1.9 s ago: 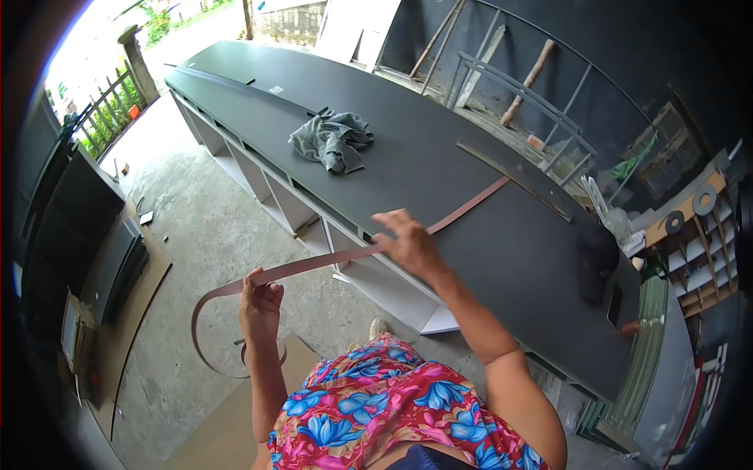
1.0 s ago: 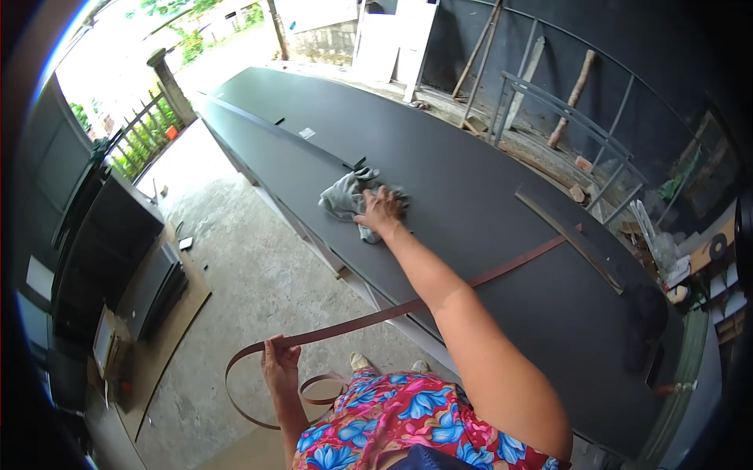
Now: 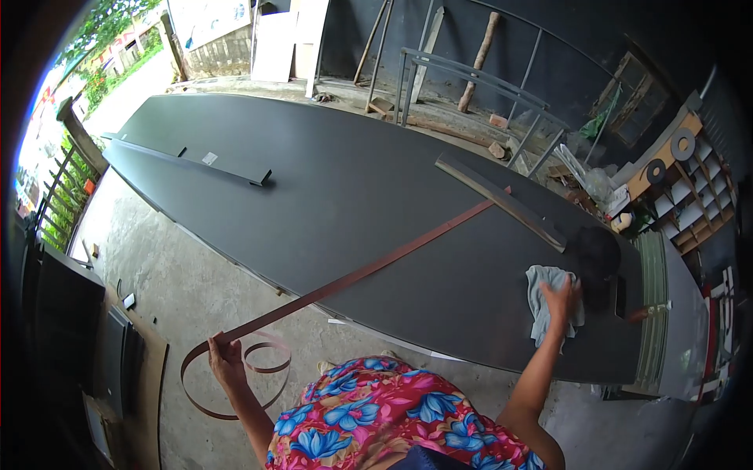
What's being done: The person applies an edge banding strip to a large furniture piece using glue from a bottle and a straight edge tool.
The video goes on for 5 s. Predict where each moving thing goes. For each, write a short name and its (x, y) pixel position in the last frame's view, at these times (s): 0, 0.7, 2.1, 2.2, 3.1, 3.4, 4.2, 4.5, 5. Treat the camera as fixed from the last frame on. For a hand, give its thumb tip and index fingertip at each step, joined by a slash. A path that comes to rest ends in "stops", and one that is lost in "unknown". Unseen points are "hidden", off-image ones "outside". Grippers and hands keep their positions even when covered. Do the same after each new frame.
brown edge banding strip: (259, 322) hidden (153, 340) (152, 341) (146, 327) (146, 325) (152, 334) stops
short dark notched board: (504, 200) (505, 199) (302, 176) (297, 174) (302, 144) (363, 172) (384, 187) stops
right hand: (545, 284)/(570, 273) (510, 212)/(521, 202) (294, 182)/(311, 179) (288, 182)/(305, 178) (295, 169)/(313, 162) (355, 188)/(374, 185) (242, 182)/(249, 164) (243, 179)/(251, 167) (238, 184)/(246, 165)

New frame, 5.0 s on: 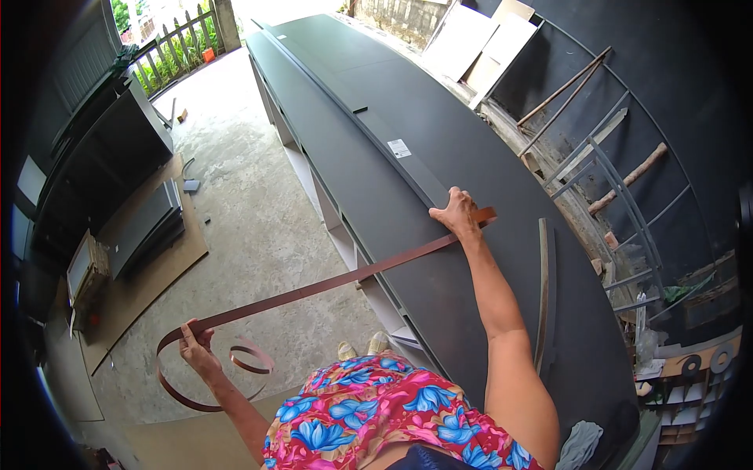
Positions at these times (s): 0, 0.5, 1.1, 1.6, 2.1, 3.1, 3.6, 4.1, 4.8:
brown edge banding strip: (241, 313) (251, 304) (256, 303) (265, 271) (293, 256) (351, 264) (378, 264) (442, 241) (404, 295)
long dark board with white labels: (353, 117) (366, 125) (365, 126) (368, 128) (373, 128) stops
left hand: (183, 325)/(193, 321) (190, 313)/(203, 309) (200, 307)/(215, 303) (216, 281)/(228, 275) (239, 293)/(251, 289) (314, 298)/(356, 309) (385, 325)/(379, 312) (424, 267)/(428, 249) (453, 245)/(443, 246)
right hand: (436, 211)/(454, 195) (456, 226)/(471, 209) (456, 229)/(470, 209) (457, 229)/(470, 209) (457, 230)/(471, 211) (458, 231)/(470, 212) (458, 230)/(469, 214) (457, 230)/(470, 212) (459, 226)/(473, 207)

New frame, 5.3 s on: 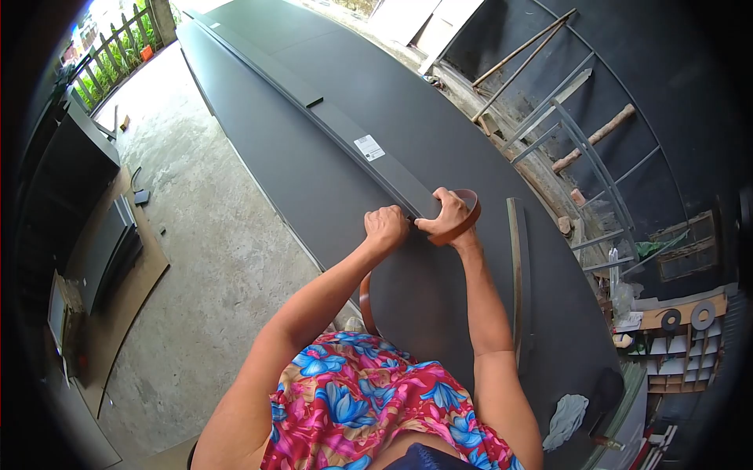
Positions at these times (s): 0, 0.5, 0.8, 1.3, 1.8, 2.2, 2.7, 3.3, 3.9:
brown edge banding strip: (365, 296) (355, 292) (352, 289) (384, 226) (365, 248) (367, 254) (364, 251) (366, 256) (329, 260)
long dark board with white labels: (312, 109) (320, 109) (330, 107) (338, 102) stops
left hand: (407, 220)/(395, 223) (395, 221)/(386, 223) (392, 222)/(383, 224) (372, 232)/(364, 234) (349, 259)/(340, 261) (353, 263)/(346, 265) (352, 265)/(342, 267) (353, 263)/(342, 265) (305, 286)/(307, 277)
right hand: (422, 220)/(437, 197) (427, 213)/(444, 193) (439, 203)/(453, 182) (447, 195)/(461, 176) (447, 195)/(460, 175) (446, 195)/(461, 174) (420, 231)/(433, 202) (348, 347)/(347, 337) (303, 331)/(298, 324)

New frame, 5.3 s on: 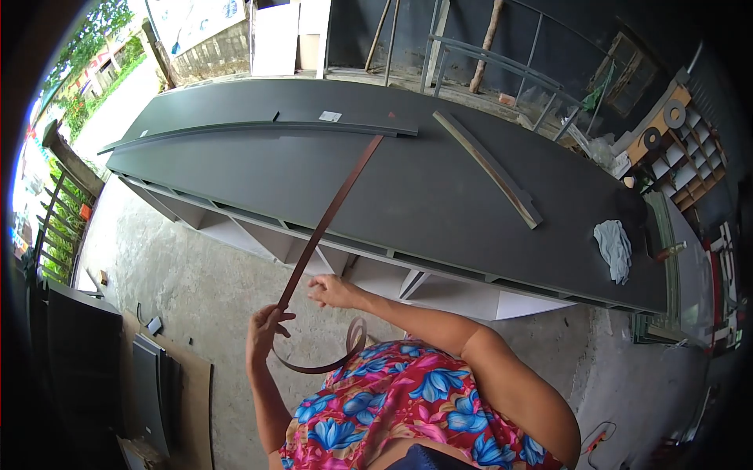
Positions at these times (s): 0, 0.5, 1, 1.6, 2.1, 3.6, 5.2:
brown edge banding strip: (294, 280) (285, 271) (272, 250) (274, 229) (279, 210) (310, 279) (373, 226)
left hand: (278, 310)/(285, 307) (270, 298)/(281, 295) (264, 272)/(273, 266) (258, 245)/(269, 244) (259, 222)/(271, 221) (298, 312)/(304, 318) (396, 292)/(377, 292)
right hand: (308, 296)/(311, 287) (338, 362)/(341, 360) (320, 384)/(337, 381) (294, 378)/(289, 373) (274, 390)/(262, 389) (345, 344)/(347, 338) (673, 244)/(678, 260)

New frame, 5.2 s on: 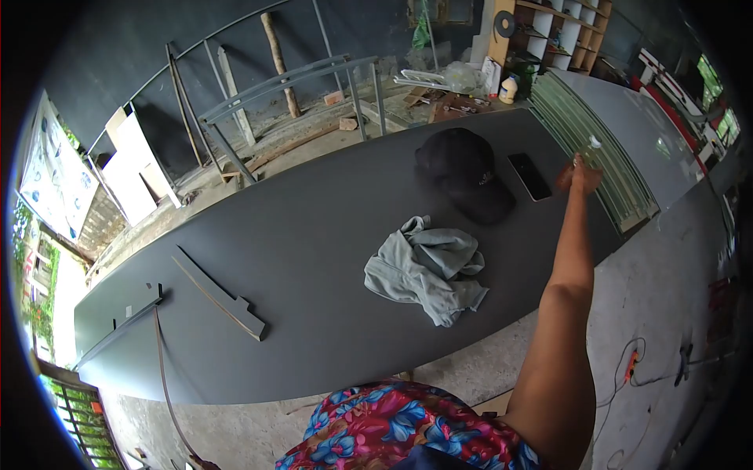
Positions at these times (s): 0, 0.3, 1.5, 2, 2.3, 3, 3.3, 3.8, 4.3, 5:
brown edge banding strip: (167, 397) (179, 425) (162, 431) (148, 430) (144, 424) (156, 416) (157, 423) (159, 423) (164, 418) (160, 424)
bottle of amber glue: (575, 167) (577, 163) (174, 387) (134, 376) (131, 359) (130, 354) (130, 354) (159, 315) (155, 328) (141, 337)
left hand: (209, 431)/(201, 434) (189, 459)/(187, 459) (164, 451)/(178, 466) (146, 445)/(157, 460) (141, 441)/(149, 456) (154, 439)/(159, 451) (155, 439)/(161, 451) (156, 439)/(164, 450) (161, 439)/(170, 448) (155, 440)/(166, 446)
right hand: (575, 152)/(600, 166) (571, 146)/(590, 154) (209, 333)/(209, 306) (155, 348)/(156, 332) (152, 337)/(153, 319) (165, 348)/(154, 352) (149, 337)/(142, 328) (180, 308)/(172, 299) (176, 317)/(170, 310) (164, 323)/(157, 317)

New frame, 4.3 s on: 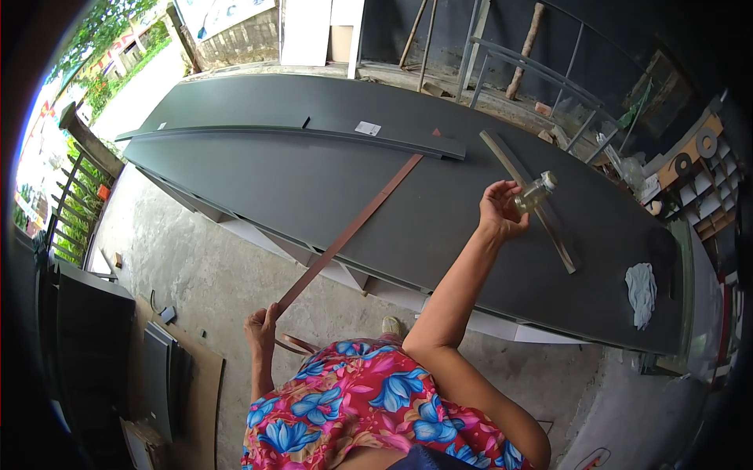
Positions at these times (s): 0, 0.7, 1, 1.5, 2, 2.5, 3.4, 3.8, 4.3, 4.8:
brown edge banding strip: (304, 280) (299, 287) (299, 289) (297, 286) (293, 286) (277, 277) (277, 269) (278, 293) (281, 317) (282, 331)
bottle of amber glue: (528, 197) (510, 190) (471, 180) (453, 181) (437, 200) (414, 228) (446, 179) (407, 234) (339, 324) (314, 357)
left hand: (277, 307)/(270, 322) (272, 306)/(273, 320) (273, 309)/(278, 325) (270, 306)/(277, 322) (269, 307)/(277, 317) (257, 291)/(262, 307) (252, 291)/(259, 304) (263, 316)/(268, 317) (270, 330)/(279, 322) (275, 347)/(286, 334)
right hand: (511, 199)/(517, 189) (518, 197)/(505, 183) (476, 164)/(462, 165) (445, 159)/(440, 166) (419, 182)/(423, 186) (405, 205)/(406, 207) (429, 164)/(434, 171) (395, 212)/(404, 215) (338, 297)/(354, 287) (315, 332)/(329, 319)

